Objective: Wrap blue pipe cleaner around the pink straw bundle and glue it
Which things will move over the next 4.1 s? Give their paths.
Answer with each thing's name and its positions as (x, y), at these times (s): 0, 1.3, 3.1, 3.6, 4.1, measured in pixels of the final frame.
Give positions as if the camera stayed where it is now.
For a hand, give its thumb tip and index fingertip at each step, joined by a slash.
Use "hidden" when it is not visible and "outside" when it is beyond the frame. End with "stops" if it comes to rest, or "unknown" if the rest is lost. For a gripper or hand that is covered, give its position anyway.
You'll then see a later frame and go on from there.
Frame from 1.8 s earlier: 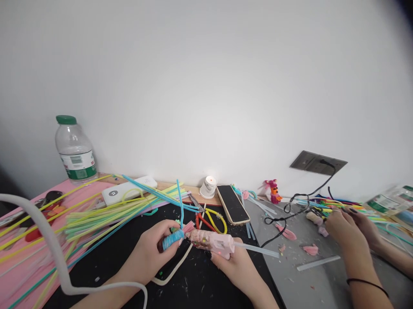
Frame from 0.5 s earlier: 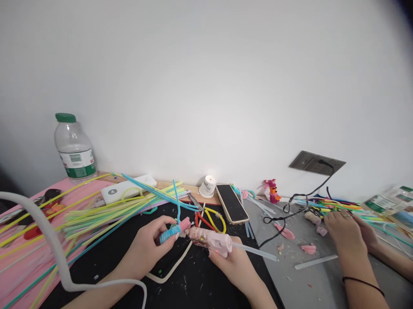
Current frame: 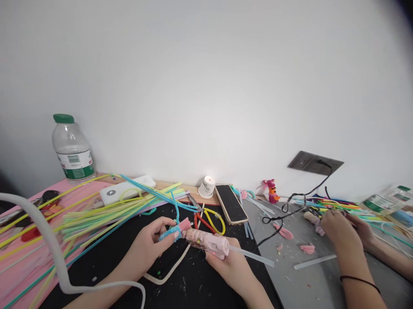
left hand: (179, 230)/(176, 227) (178, 226)/(177, 225) (174, 221)/(175, 229) (174, 220)/(178, 227) (177, 222)/(176, 222)

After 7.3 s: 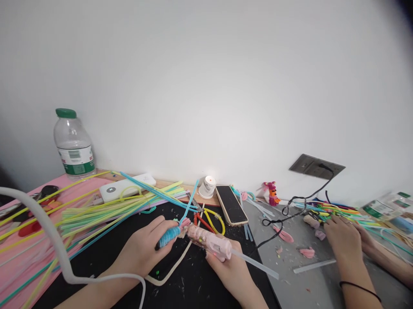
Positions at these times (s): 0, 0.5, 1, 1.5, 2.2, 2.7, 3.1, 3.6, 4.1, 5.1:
pink bundle wrapped in blue pipe cleaner: (173, 233) (174, 236) (173, 232) (175, 231) (173, 228) (170, 223) (171, 225) (176, 237) (180, 247) (173, 225)
pink hot glue gun: (214, 243) (212, 244) (211, 244) (211, 246) (210, 245) (231, 229) (264, 226) (255, 233) (261, 240) (261, 240)
left hand: (172, 235)/(177, 228) (171, 236)/(179, 229) (174, 236)/(177, 228) (179, 228)/(177, 227) (175, 220)/(177, 225) (174, 218)/(171, 218) (174, 224)/(173, 220) (175, 241)/(180, 232) (177, 250)/(187, 243) (177, 223)/(175, 219)
right hand: (209, 249)/(202, 251) (208, 249)/(207, 258) (208, 253)/(211, 261) (206, 252)/(207, 261) (206, 251)/(205, 260) (225, 231)/(222, 231) (266, 232)/(265, 230) (263, 227)/(265, 216) (197, 227)/(193, 233) (194, 242)/(185, 241)

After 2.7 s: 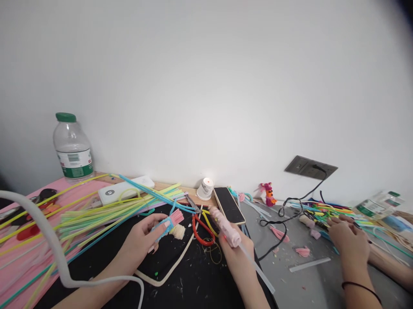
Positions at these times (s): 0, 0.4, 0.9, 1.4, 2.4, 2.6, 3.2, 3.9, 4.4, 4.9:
pink bundle wrapped in blue pipe cleaner: (168, 224) (169, 226) (174, 238) (178, 247) (171, 226) (170, 225) (173, 226) (174, 232) (170, 237) (169, 238)
pink hot glue gun: (228, 229) (260, 226) (252, 233) (257, 239) stops
left hand: (172, 219)/(169, 220) (173, 225)/(171, 222) (173, 242)/(178, 233) (176, 250)/(185, 243) (175, 224)/(173, 221) (173, 222)/(171, 219) (171, 221)/(174, 221) (177, 227)/(178, 238) (179, 238)/(169, 249) (175, 240)/(168, 249)
right hand: (222, 232)/(220, 232) (263, 232)/(261, 230) (259, 227)/(261, 216) (195, 227)/(191, 233) (192, 242)/(183, 242) (189, 241)/(182, 246) (188, 238)/(184, 248) (189, 229)/(192, 241) (183, 237)/(185, 242) (187, 239)/(180, 248)

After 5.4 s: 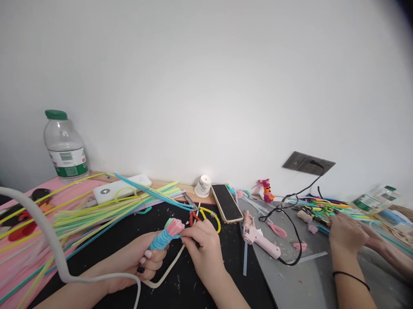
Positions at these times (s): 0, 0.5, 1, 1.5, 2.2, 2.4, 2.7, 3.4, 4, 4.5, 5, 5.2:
pink bundle wrapped in blue pipe cleaner: (165, 237) (165, 238) (165, 247) (175, 235) (168, 230) (168, 228) (171, 229) (173, 232) (168, 227) (170, 232) (168, 230) (169, 229)
right hand: (184, 234)/(178, 237) (181, 245)/(179, 233) (179, 244)/(172, 241) (187, 223)/(184, 232) (178, 239)/(186, 219) (179, 239)/(186, 220) (179, 239)/(186, 221) (180, 239)/(185, 220) (187, 230)/(187, 225) (187, 231)/(184, 231) (188, 232)/(185, 238) (187, 234)/(183, 238)

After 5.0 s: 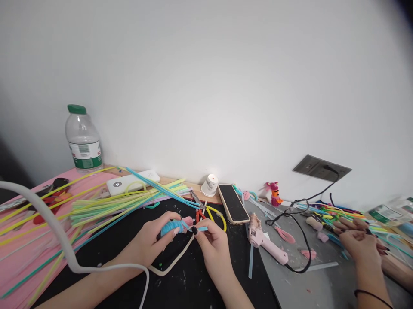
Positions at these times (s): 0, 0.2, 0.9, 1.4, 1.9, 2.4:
left hand: (179, 228)/(183, 223) (180, 223)/(179, 220) (179, 220)/(179, 219) (182, 225)/(181, 221) (176, 232)/(180, 224) (172, 236)/(184, 228)

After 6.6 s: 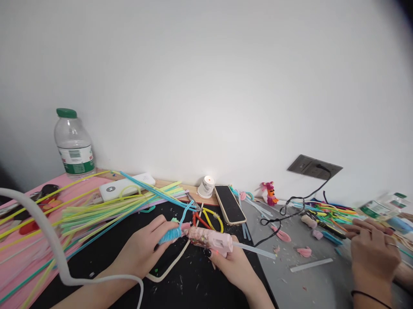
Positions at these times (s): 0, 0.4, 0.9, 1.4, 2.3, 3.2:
left hand: (170, 236)/(178, 229) (168, 237)/(180, 230) (170, 236)/(178, 228) (172, 232)/(179, 226) (172, 231)/(178, 225) (175, 227)/(177, 225)

